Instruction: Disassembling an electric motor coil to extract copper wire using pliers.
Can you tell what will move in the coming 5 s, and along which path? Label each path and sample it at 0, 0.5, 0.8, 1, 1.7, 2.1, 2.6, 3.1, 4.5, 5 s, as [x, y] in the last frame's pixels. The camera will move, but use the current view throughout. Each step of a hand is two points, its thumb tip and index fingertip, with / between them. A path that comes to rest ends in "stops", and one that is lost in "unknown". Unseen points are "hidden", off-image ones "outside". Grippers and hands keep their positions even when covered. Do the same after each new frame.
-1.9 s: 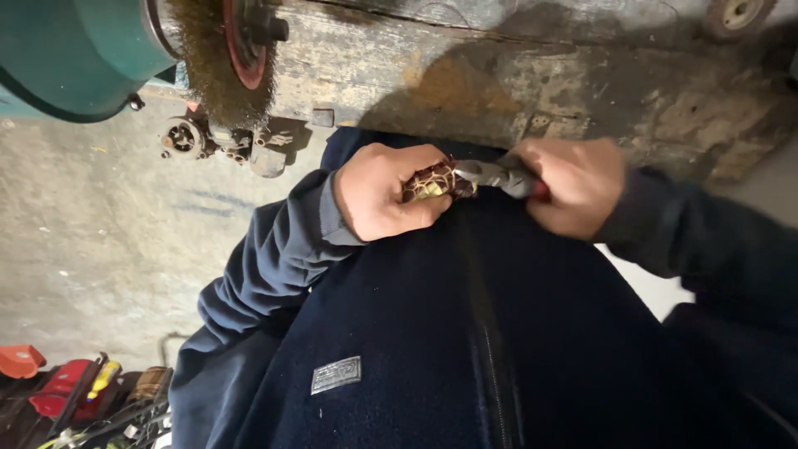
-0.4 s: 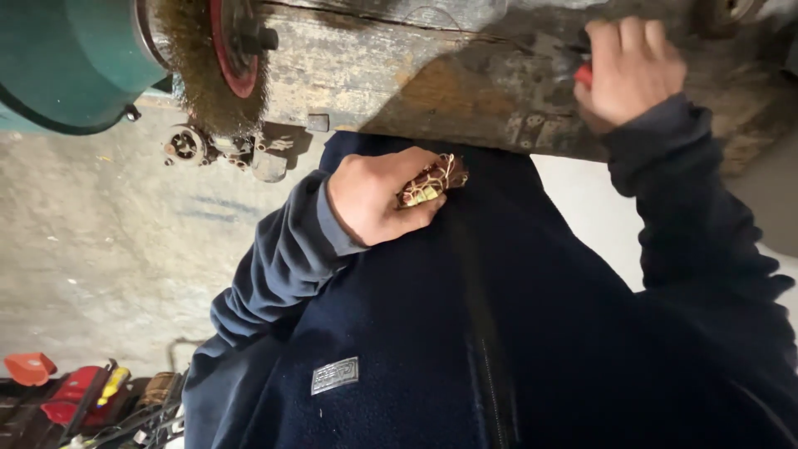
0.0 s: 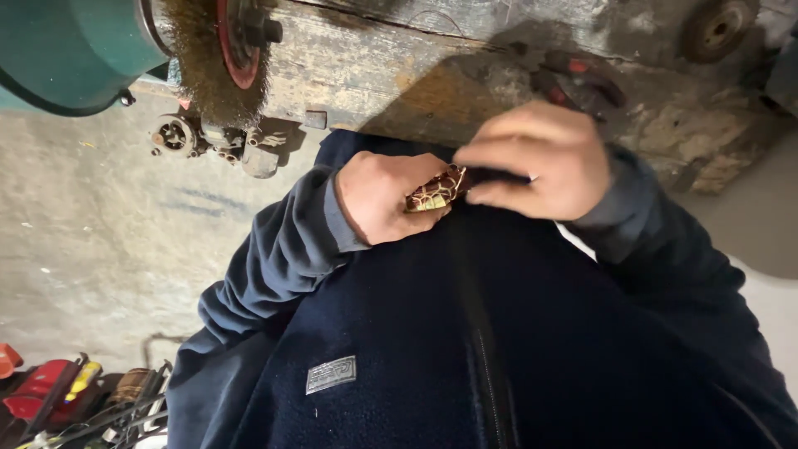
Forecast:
copper motor coil bound with string: [435, 191] [436, 191] [444, 190] [443, 198] [442, 177] [441, 166] [421, 137] [406, 125] [447, 120] [433, 127]
left hand: [443, 214]/[445, 181] [436, 215]/[443, 187] [445, 213]/[463, 177] [442, 222]/[460, 189] [435, 208]/[448, 179] [443, 192]/[439, 145] [425, 154]/[392, 58] [403, 125]/[385, 79] [443, 173]/[423, 90] [456, 173]/[435, 88]
right hand: [476, 174]/[474, 136] [462, 196]/[457, 149] [491, 115]/[496, 114] [521, 150]/[505, 127] [431, 127]/[457, 120] [396, 110]/[414, 102] [443, 158]/[458, 149] [436, 168]/[450, 170] [585, 159]/[589, 140] [459, 161]/[471, 127]

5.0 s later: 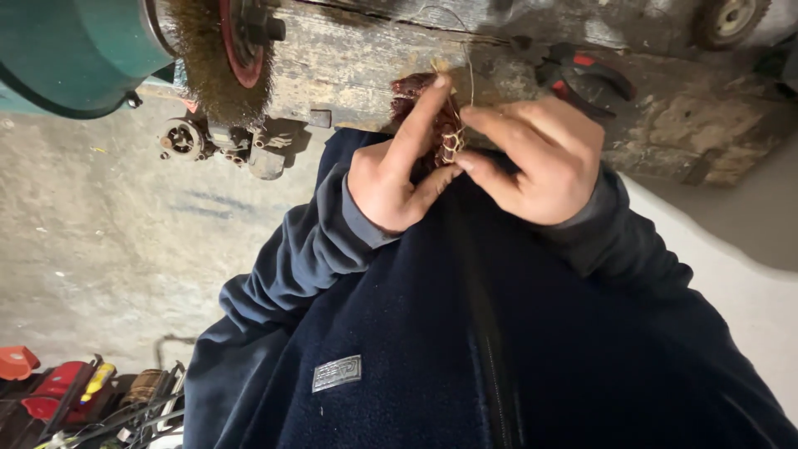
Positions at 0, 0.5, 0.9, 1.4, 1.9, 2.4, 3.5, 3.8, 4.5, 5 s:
copper motor coil bound with string: [433, 121] [437, 125] [454, 143] [452, 164] [447, 168] [445, 173] [437, 158] [436, 161] [432, 151] [428, 147]
red and black cutting pliers: [576, 75] [576, 75] [576, 75] [576, 75] [576, 75] [577, 83] [533, 150] [521, 158] [535, 133] [565, 92]
left hand: [456, 168]/[435, 81] [459, 178]/[452, 95] [456, 195]/[449, 96] [447, 203]/[462, 120] [448, 202]/[466, 153] [451, 209]/[464, 151] [457, 204]/[464, 144] [455, 204]/[461, 148] [452, 190]/[453, 137] [453, 189]/[450, 135]
right hand: [459, 156]/[471, 121] [474, 148]/[480, 131] [481, 126]/[491, 117] [484, 162]/[472, 154] [503, 128]/[526, 111] [561, 99]/[593, 55] [567, 122]/[552, 96] [563, 129]/[557, 110] [527, 138]/[536, 104] [478, 167]/[488, 145]

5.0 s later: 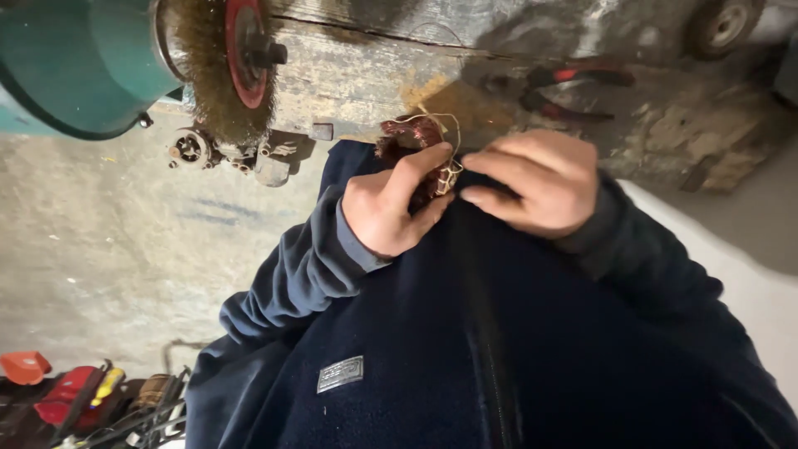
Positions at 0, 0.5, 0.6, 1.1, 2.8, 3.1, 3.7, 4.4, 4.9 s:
copper motor coil bound with string: [421, 156] [423, 158] [418, 161] [418, 157] [465, 189] [451, 168] [444, 151] [415, 120] [413, 116]
left hand: [447, 196]/[442, 145] [441, 198]/[434, 141] [437, 201]/[437, 145] [432, 185]/[422, 128] [459, 224]/[469, 144] [457, 206]/[453, 149] [460, 193]/[457, 143] [441, 157]/[474, 111] [448, 156]/[460, 87]
right hand: [472, 174]/[480, 153] [465, 192]/[469, 178] [451, 210]/[464, 182] [529, 271]/[540, 261] unknown

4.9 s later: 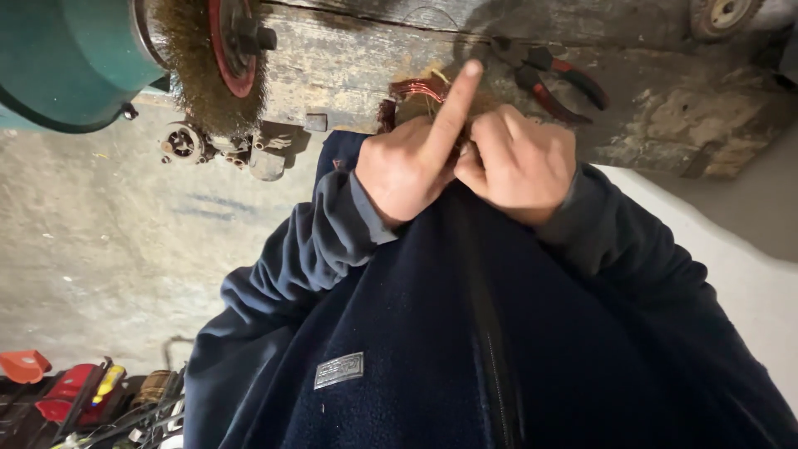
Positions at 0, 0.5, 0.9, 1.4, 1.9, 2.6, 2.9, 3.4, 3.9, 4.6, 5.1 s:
copper motor coil bound with string: [416, 102] [433, 141] [429, 141] [423, 136] [424, 132] [424, 129] [414, 126] [429, 136] [432, 145] [431, 149] [417, 155]
left hand: [453, 144]/[466, 70] [447, 148]/[454, 71] [454, 137]/[428, 78] [435, 117]/[417, 82] [438, 119]/[417, 83] [436, 112]/[416, 79] [423, 100]/[403, 73] [439, 176]/[450, 100] [426, 144]/[431, 96] [427, 139]/[431, 120] [405, 143]/[423, 129]
right hand: [468, 146]/[483, 137] [472, 159]/[474, 151] [468, 162]/[473, 152] [460, 151]/[474, 133] [476, 162]/[480, 151] [506, 195]/[532, 191] [490, 240]/[516, 234] [385, 262]/[398, 231] [462, 145]/[451, 130] [466, 147]/[458, 134] [525, 138]/[529, 157]

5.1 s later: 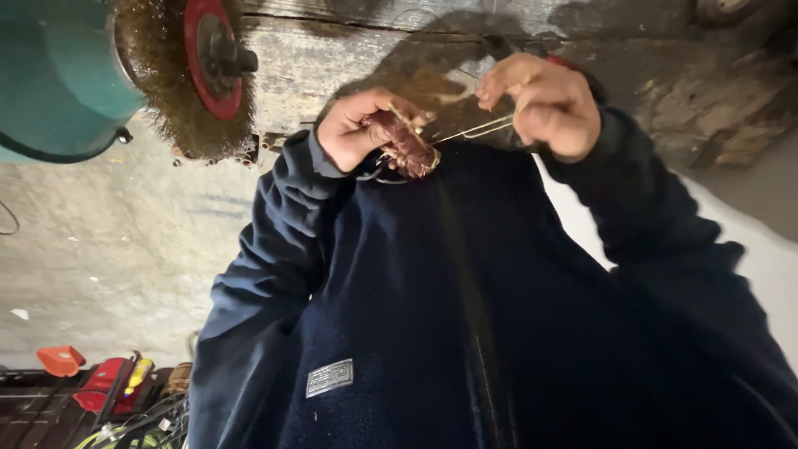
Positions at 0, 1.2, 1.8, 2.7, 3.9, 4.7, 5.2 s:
copper motor coil bound with string: [405, 146] [441, 140] [419, 137] [398, 99] [472, 28] [551, 49] [538, 59]
small bundle of loose copper wire: hidden hidden hidden [366, 120] [391, 129] hidden hidden
left hand: [391, 135]/[410, 119] [442, 117]/[443, 122] [368, 71]/[437, 73] [327, 81]/[356, 47] [330, 59]/[350, 98] [408, 43]/outside [440, 105]/[437, 21]
right hand: [514, 124]/[520, 143] [477, 141]/[466, 131] [425, 185]/[437, 146] [388, 163]/[403, 123] [474, 83]/[490, 42] [575, 78]/[572, 63] [549, 93]/[553, 79]

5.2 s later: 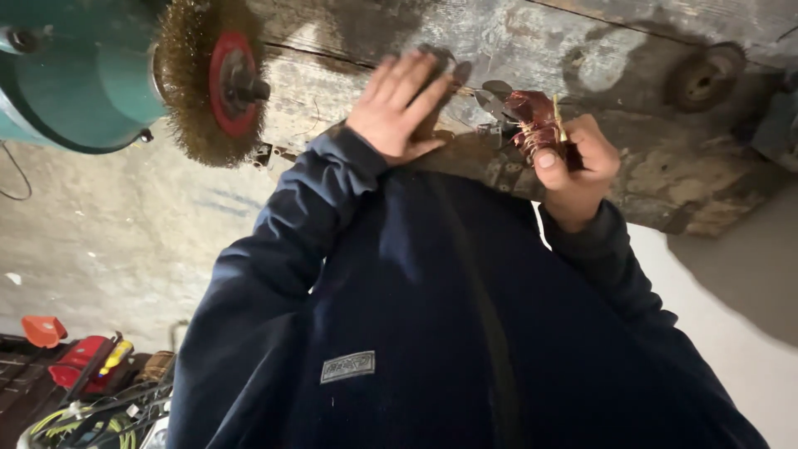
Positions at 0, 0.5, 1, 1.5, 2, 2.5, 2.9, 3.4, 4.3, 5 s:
copper motor coil bound with string: [534, 122] [531, 129] [523, 138] [455, 192] [461, 249] [478, 248] [465, 216] [375, 161] [388, 121] [375, 100]
left hand: [441, 144]/[447, 71] [440, 98]/[451, 72] [341, 127]/[335, 116] [151, 177]/[136, 172] [175, 108]/[168, 100] [206, 100]/[212, 95] [312, 172]/[321, 172] [376, 170]/[396, 166] [367, 134]/[380, 127] [371, 141]/[384, 107]
right hand: [539, 155]/[546, 141] [533, 155]/[544, 143] [534, 175]/[539, 143] [472, 254]/[493, 206] [459, 302]/[491, 271] [479, 296]/[505, 257] [493, 253]/[495, 226] [388, 204]/[392, 187] [434, 13]/[422, 5] [391, 150]/[395, 138]

